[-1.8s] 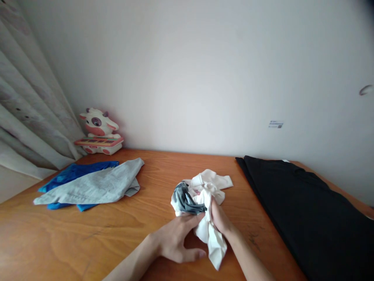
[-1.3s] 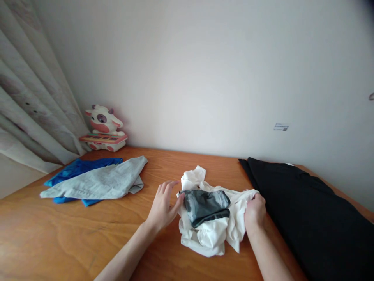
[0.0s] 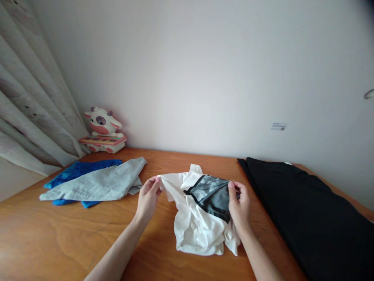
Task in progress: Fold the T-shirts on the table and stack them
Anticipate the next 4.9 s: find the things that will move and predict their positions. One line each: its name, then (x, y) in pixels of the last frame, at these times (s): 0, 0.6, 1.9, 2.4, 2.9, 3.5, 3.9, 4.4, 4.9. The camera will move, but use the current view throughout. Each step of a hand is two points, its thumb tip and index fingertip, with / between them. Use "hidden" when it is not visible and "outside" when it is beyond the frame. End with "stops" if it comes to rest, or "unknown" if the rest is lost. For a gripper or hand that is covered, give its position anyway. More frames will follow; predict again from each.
white T-shirt with dark print: (203, 211) (198, 211) (199, 218) (201, 207) (200, 207) (198, 205) (200, 199) (204, 189) (201, 195)
left hand: (162, 179)/(162, 182) (155, 176)/(155, 177) (175, 206)/(179, 206) (165, 183)/(161, 179) (185, 243)/(184, 215) (183, 219)/(177, 214) (183, 228)/(186, 218) (163, 183)/(163, 182) (192, 216)/(192, 196)
right hand: (231, 184)/(231, 185) (221, 189)/(222, 187) (208, 198)/(208, 196) (238, 183)/(242, 182) (205, 200)/(207, 206) (202, 202)/(202, 211) (223, 183)/(218, 189) (218, 186)/(217, 194) (194, 202)/(189, 207)

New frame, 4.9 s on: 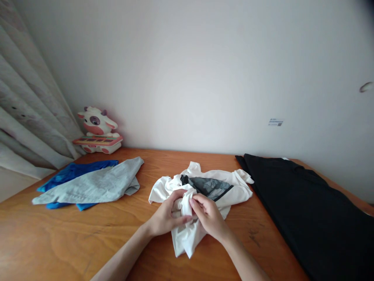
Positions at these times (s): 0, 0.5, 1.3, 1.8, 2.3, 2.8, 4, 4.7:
white T-shirt with dark print: (199, 194) (198, 218) (197, 219) (209, 206) (205, 214) (201, 222) (200, 224) (200, 225)
left hand: (189, 215)/(189, 195) (183, 237)/(170, 246) (188, 207)/(188, 196) (206, 246)/(208, 220) (191, 216)/(192, 200) (190, 214)/(191, 200) (159, 178)/(160, 180) (184, 200)/(184, 194)
right hand: (191, 201)/(187, 206) (197, 204)/(196, 193) (188, 218)/(185, 210) (220, 196)/(199, 201) (231, 180)/(219, 173) (201, 195)/(206, 194) (198, 205)/(201, 213) (196, 199)/(194, 196)

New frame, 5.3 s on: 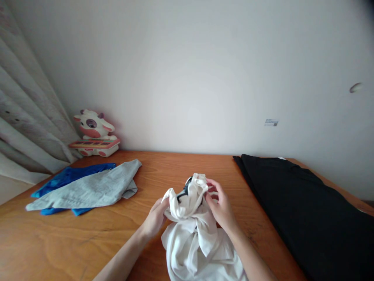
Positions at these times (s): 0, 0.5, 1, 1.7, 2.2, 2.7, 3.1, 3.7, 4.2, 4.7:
white T-shirt with dark print: (198, 230) (198, 226) (197, 226) (196, 224) (196, 230) (188, 234) (193, 233) (198, 228) (197, 230) (197, 226)
left hand: (173, 197)/(177, 208) (158, 184)/(163, 187) (152, 181)/(154, 180) (156, 184)/(157, 178) (171, 197)/(176, 188) (180, 220)/(180, 213) (162, 197)/(156, 199) (156, 191)/(147, 194) (160, 213)/(164, 209) (158, 194)/(147, 195)
right hand: (204, 191)/(205, 181) (219, 184)/(218, 182) (223, 182)/(223, 182) (209, 188)/(208, 189) (191, 201)/(189, 209) (189, 241)/(186, 224) (213, 194)/(214, 193) (232, 184)/(230, 184) (224, 191)/(221, 194) (238, 181)/(238, 180)

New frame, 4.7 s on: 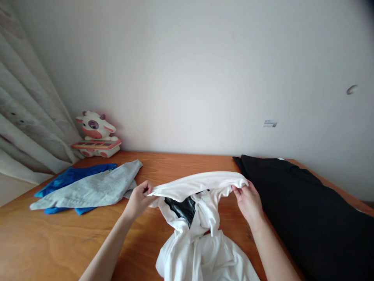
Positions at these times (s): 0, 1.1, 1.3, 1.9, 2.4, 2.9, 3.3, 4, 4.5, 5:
white T-shirt with dark print: (198, 225) (194, 228) (197, 226) (191, 216) (191, 214) (191, 214) (191, 213) (192, 211) (193, 208) (189, 203)
left hand: (159, 193)/(148, 194) (168, 200)/(166, 195) (169, 198)/(165, 199) (149, 176)/(144, 170) (175, 203)/(175, 195) (176, 211)/(177, 194) (174, 216)/(170, 212) (166, 200)/(156, 207) (174, 198)/(171, 204) (171, 194)/(166, 176)
right hand: (237, 181)/(237, 180) (216, 199)/(216, 193) (225, 198)/(222, 198) (236, 186)/(235, 174) (215, 200)/(213, 192) (237, 186)/(236, 180) (215, 201)/(222, 206) (227, 194)/(234, 204) (211, 210)/(216, 215) (223, 191)/(226, 192)

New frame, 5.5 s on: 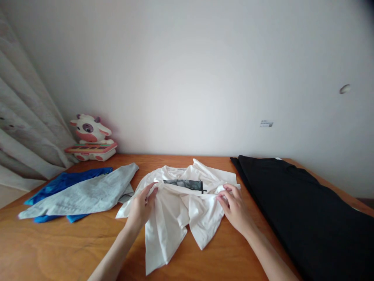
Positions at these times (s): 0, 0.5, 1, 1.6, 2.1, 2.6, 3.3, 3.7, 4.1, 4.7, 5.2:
white T-shirt with dark print: (183, 205) (191, 213) (192, 216) (194, 224) (193, 226) (193, 228) (193, 235) (193, 236) (193, 228) (193, 230) (191, 224)
left hand: (158, 189)/(157, 183) (144, 182)/(153, 196) (159, 200)/(158, 192) (166, 204)/(166, 214) (157, 197)/(155, 190) (153, 189)/(154, 196) (153, 199)/(152, 198) (153, 215)/(161, 211) (144, 187)/(146, 183) (152, 192)/(152, 196) (149, 187)/(150, 180)
right hand: (220, 196)/(220, 199) (244, 186)/(237, 206) (222, 200)/(222, 195) (231, 198)/(231, 199) (231, 200)/(231, 194) (238, 189)/(234, 194) (253, 185)/(256, 201) (239, 201)/(230, 190) (251, 193)/(248, 182) (242, 194)/(238, 193) (240, 194)/(235, 184)

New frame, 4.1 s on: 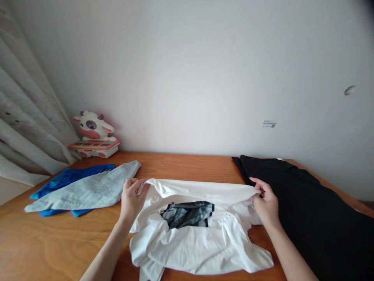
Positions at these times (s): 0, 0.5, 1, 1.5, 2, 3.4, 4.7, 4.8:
white T-shirt with dark print: (195, 225) (195, 226) (194, 220) (193, 218) (193, 217) (191, 211) (190, 220) (191, 219)
left hand: (147, 184)/(148, 181) (154, 189)/(155, 193) (151, 184)/(153, 178) (163, 194)/(162, 184) (159, 184)/(159, 178) (144, 239)/(160, 224) (200, 198)/(195, 188) (203, 190)/(201, 183)
right hand: (253, 191)/(250, 181) (243, 192)/(240, 192) (241, 192)/(236, 183) (229, 197)/(229, 187) (228, 198)/(233, 192) (240, 250)/(245, 249) (266, 212)/(267, 206) (265, 215)/(266, 211)

